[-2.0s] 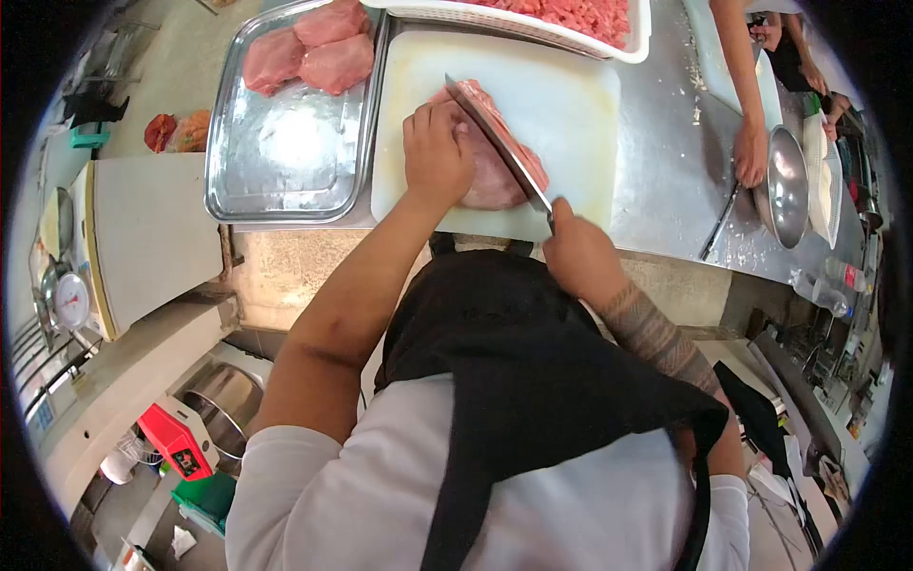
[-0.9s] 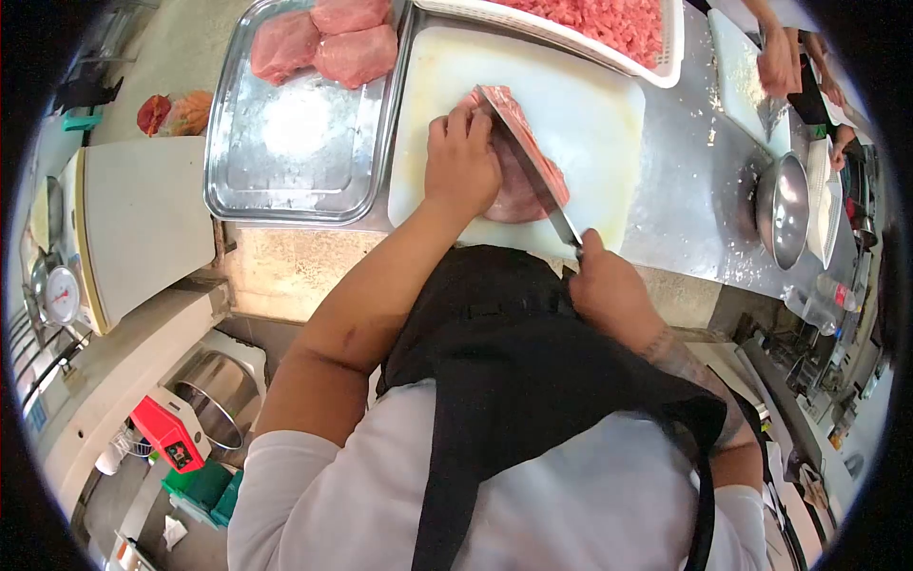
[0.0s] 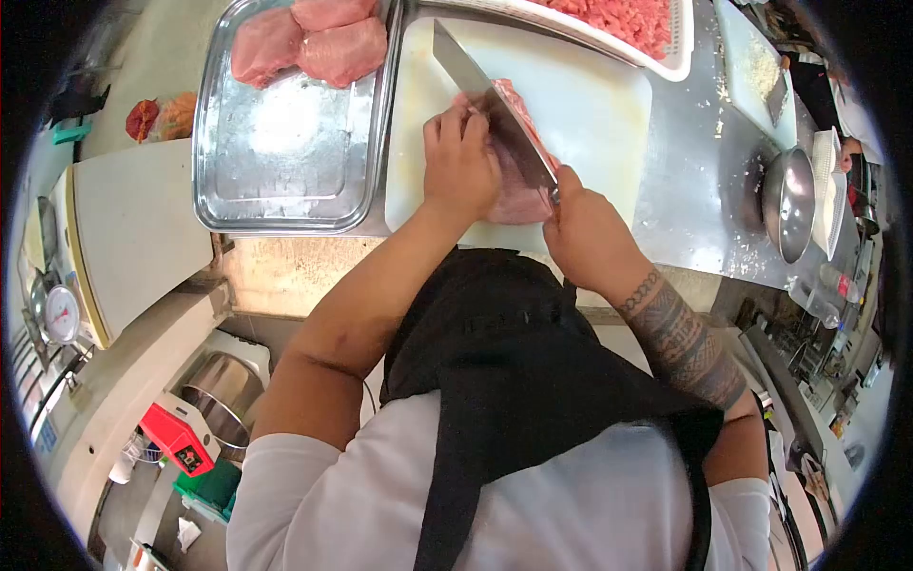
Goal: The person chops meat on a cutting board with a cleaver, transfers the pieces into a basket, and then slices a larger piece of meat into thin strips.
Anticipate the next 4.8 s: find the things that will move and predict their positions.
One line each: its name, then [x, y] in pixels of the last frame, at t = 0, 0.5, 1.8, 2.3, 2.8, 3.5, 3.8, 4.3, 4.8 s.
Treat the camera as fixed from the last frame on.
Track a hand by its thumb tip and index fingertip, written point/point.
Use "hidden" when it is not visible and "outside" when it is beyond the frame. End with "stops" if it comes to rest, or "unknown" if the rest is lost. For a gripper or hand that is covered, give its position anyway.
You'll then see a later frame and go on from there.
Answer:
steel cleaver: [498, 110] [535, 175] [540, 176] [469, 93] [504, 148] [522, 166] [493, 137] [524, 199] [518, 174]
left hand: [484, 142]/[482, 115] [484, 143]/[483, 116] [494, 198]/[481, 120] [484, 186]/[479, 123] [497, 195]/[481, 126] [493, 194]/[476, 129] [490, 189]/[474, 132] [490, 183]/[470, 132] [474, 187]/[465, 137]
right hand: [559, 218]/[562, 185] [587, 275]/[591, 250] [593, 288]/[601, 272] [521, 204]/[529, 180] [553, 253]/[558, 237] [574, 283]/[586, 262] [545, 249]/[552, 228] [573, 302]/[577, 279] [567, 295]/[576, 276]

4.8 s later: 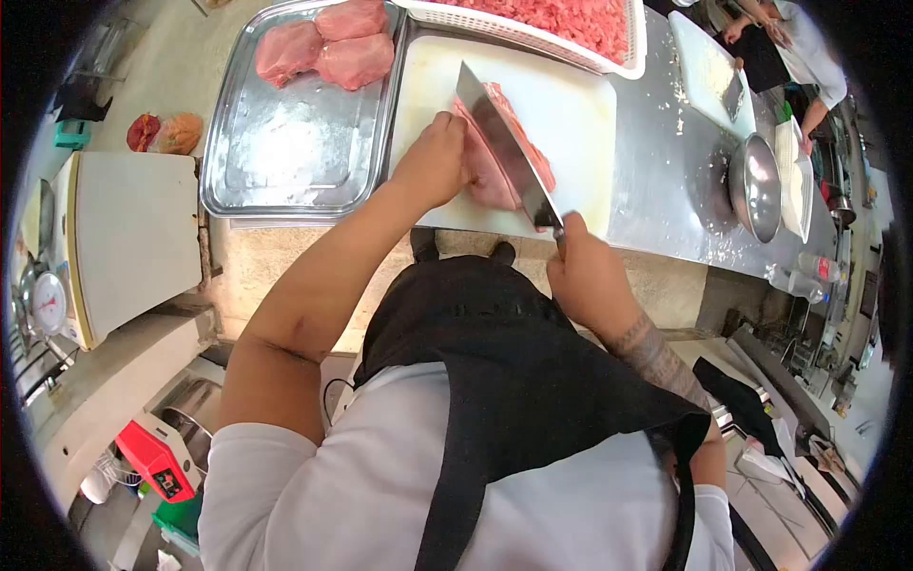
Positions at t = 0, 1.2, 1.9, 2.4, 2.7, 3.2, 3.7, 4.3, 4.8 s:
steel cleaver: [508, 148] [478, 137] [489, 145] [481, 138] [481, 137] [483, 138] [472, 137] [492, 158] [492, 159]
right hand: [559, 253]/[564, 235] [525, 228]/[531, 212] [537, 237]/[545, 220] [521, 232]/[530, 217] [519, 232]/[530, 217] [521, 231]/[530, 214] [517, 222]/[523, 203] [541, 252]/[543, 232] [538, 250]/[543, 226]

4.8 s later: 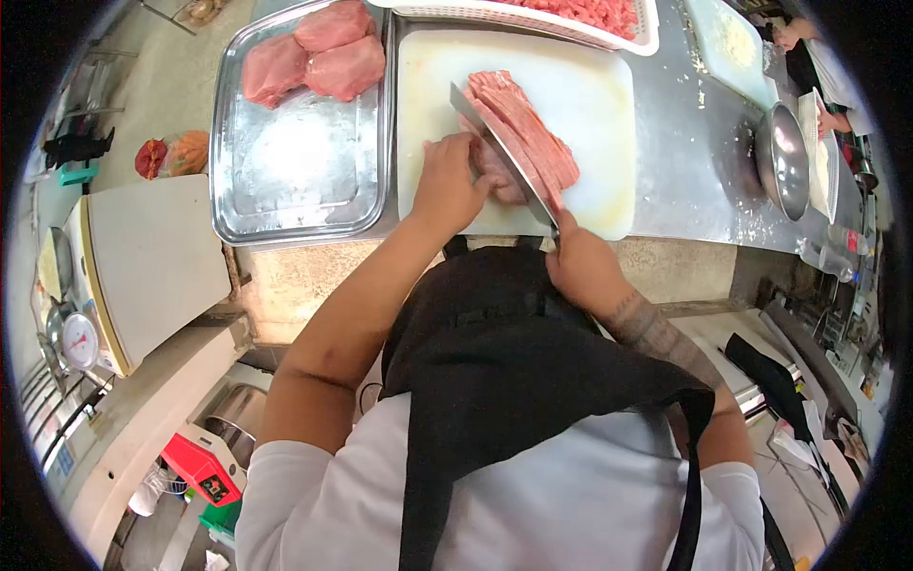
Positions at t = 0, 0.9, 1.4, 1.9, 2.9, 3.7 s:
steel cleaver: [505, 158] [495, 146] [470, 119] [483, 129] [463, 112] [477, 135]
left hand: [492, 179]/[474, 142] [480, 174]/[480, 143] [486, 174]/[478, 145] [494, 181]/[477, 149] [496, 181]/[485, 156] [502, 187]/[488, 162]
right hand: [560, 252]/[564, 226] [560, 239]/[565, 212] [530, 201]/[534, 176] [542, 215]/[548, 197] [517, 195]/[523, 178] [533, 225]/[541, 208]

